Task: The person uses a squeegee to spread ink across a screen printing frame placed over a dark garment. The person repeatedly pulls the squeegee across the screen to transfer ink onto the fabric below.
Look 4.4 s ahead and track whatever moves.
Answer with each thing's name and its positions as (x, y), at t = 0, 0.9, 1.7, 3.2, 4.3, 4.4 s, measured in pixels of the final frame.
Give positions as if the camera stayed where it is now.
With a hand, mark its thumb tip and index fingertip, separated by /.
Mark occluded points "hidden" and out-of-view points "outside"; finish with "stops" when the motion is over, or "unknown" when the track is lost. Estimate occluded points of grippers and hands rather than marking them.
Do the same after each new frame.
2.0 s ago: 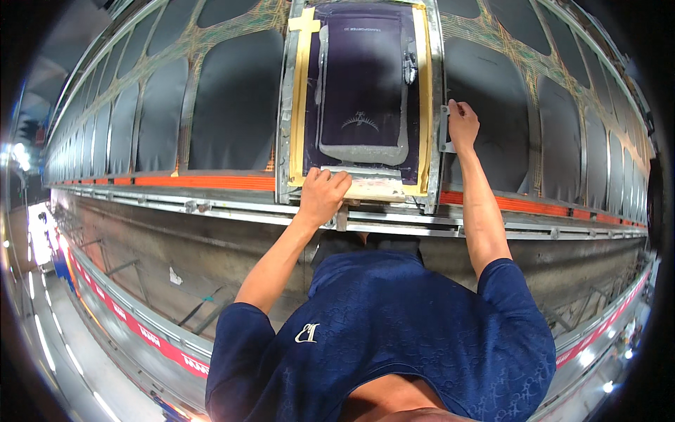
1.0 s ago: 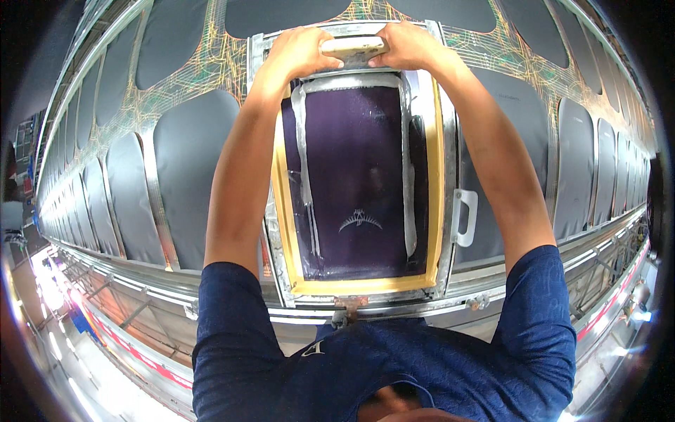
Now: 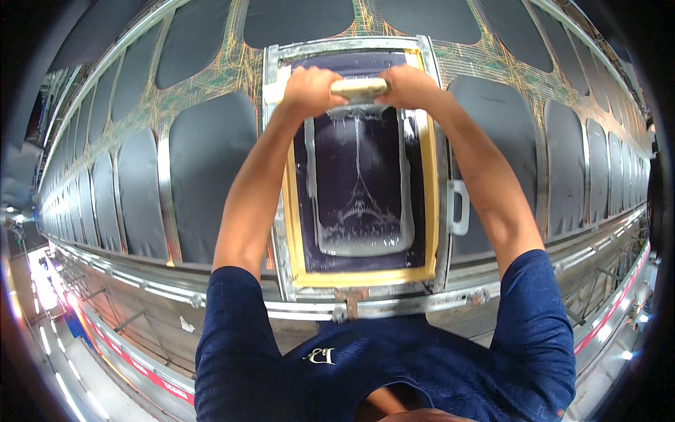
wooden-handled squeegee: (358, 88) (371, 214) (343, 248) (219, 84) (217, 100) (217, 93)
yellow-taped screen printing frame: (359, 164) (359, 164) (336, 148) (232, 173) stops
left hand: (345, 104)/(337, 90) (355, 224)/(349, 213) (319, 255)/(320, 243) (210, 101)/(208, 92) (207, 115)/(206, 105) (208, 110)/(206, 99)
right hand: (379, 104)/(385, 91) (387, 222)/(397, 208) (448, 157)/(448, 164) (228, 95)/(240, 80) (227, 110)/(239, 98) (227, 105)/(239, 92)

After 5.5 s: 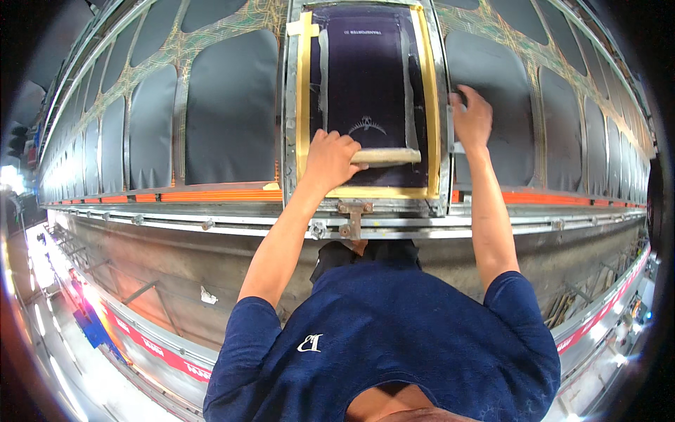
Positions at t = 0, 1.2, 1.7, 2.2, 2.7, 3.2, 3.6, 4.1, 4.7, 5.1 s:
wooden-handled squeegee: (373, 157) (231, 183) (239, 49) (240, 38) (230, 157) (243, 28) (239, 37) (228, 159) (213, 166) (150, 187)
yellow-taped screen printing frame: (367, 95) (246, 102) (236, 105) (236, 105) (236, 105) (236, 105) (236, 105) (236, 105) (244, 98) (169, 118)
left hand: (362, 167)/(354, 153) (218, 191)/(219, 176) (227, 58)/(225, 53) (229, 50)/(228, 43) (221, 163)/(218, 154) (231, 40)/(231, 32) (228, 49)/(227, 41) (220, 165)/(216, 156) (202, 176)/(201, 164) (145, 195)/(143, 185)
right hand: (445, 98)/(451, 96) (313, 92)/(322, 99) (255, 41)/(268, 28) (250, 45)/(261, 35) (240, 159)/(245, 150) (252, 36)/(261, 27) (248, 43)/(256, 34) (238, 156)/(246, 143) (293, 83)/(306, 90) (194, 109)/(203, 110)

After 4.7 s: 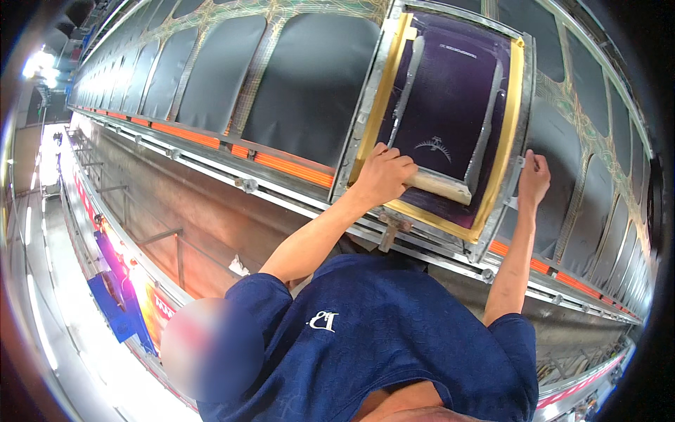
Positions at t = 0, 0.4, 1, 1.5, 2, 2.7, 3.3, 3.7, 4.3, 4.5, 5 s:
wooden-handled squeegee: (426, 181) (294, 154) (313, 80) (348, 8) (311, 105) (350, 8) (321, 76) (295, 133) (250, 121) (207, 116) (202, 122)
yellow-taped screen printing frame: (445, 114) (328, 75) (327, 89) (321, 82) (321, 82) (321, 82) (321, 82) (321, 82) (289, 65) (245, 66) (245, 72)
left hand: (401, 182)/(409, 170) (276, 158)/(282, 146) (294, 81)/(301, 75) (333, 15)/(334, 7) (296, 106)/(297, 99) (335, 15)/(335, 5) (306, 79)/(302, 72) (281, 140)/(284, 125) (238, 124)/(241, 114) (199, 122)/(200, 115) (194, 123)/(196, 116)
right hand: (525, 151)/(524, 159) (405, 96)/(410, 103) (394, 97)/(402, 102) (352, 18)/(366, 13) (320, 113)/(333, 105) (355, 19)/(367, 13) (331, 87)/(341, 78) (369, 97)/(387, 92) (354, 77)/(366, 83) (294, 72)/(304, 77) (285, 78)/(294, 82)

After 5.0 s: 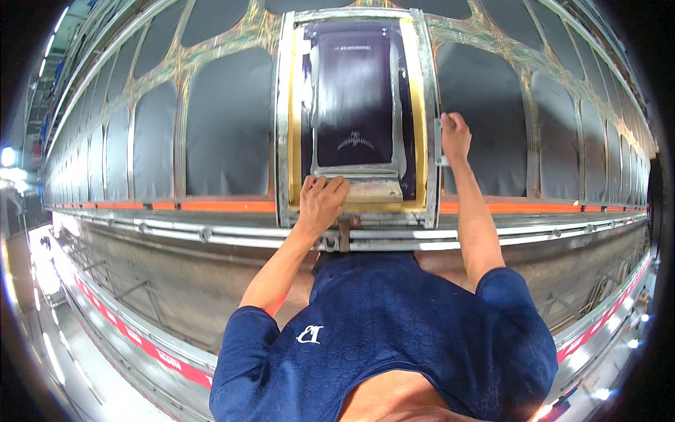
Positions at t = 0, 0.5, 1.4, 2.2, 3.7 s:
wooden-handled squeegee: (358, 190) (357, 40) (363, 171) (357, 22) (260, 173)
yellow-taped screen printing frame: (356, 111) (356, 110) (356, 110) (356, 110) (270, 109)
left hand: (336, 194)/(344, 183) (344, 48)/(338, 39) (351, 175)/(346, 166) (346, 35)/(339, 23) (248, 183)/(246, 172)
right hand: (443, 117)/(445, 120) (385, 40)/(389, 25) (376, 173)/(386, 166) (371, 35)/(375, 23) (348, 103)/(357, 107)

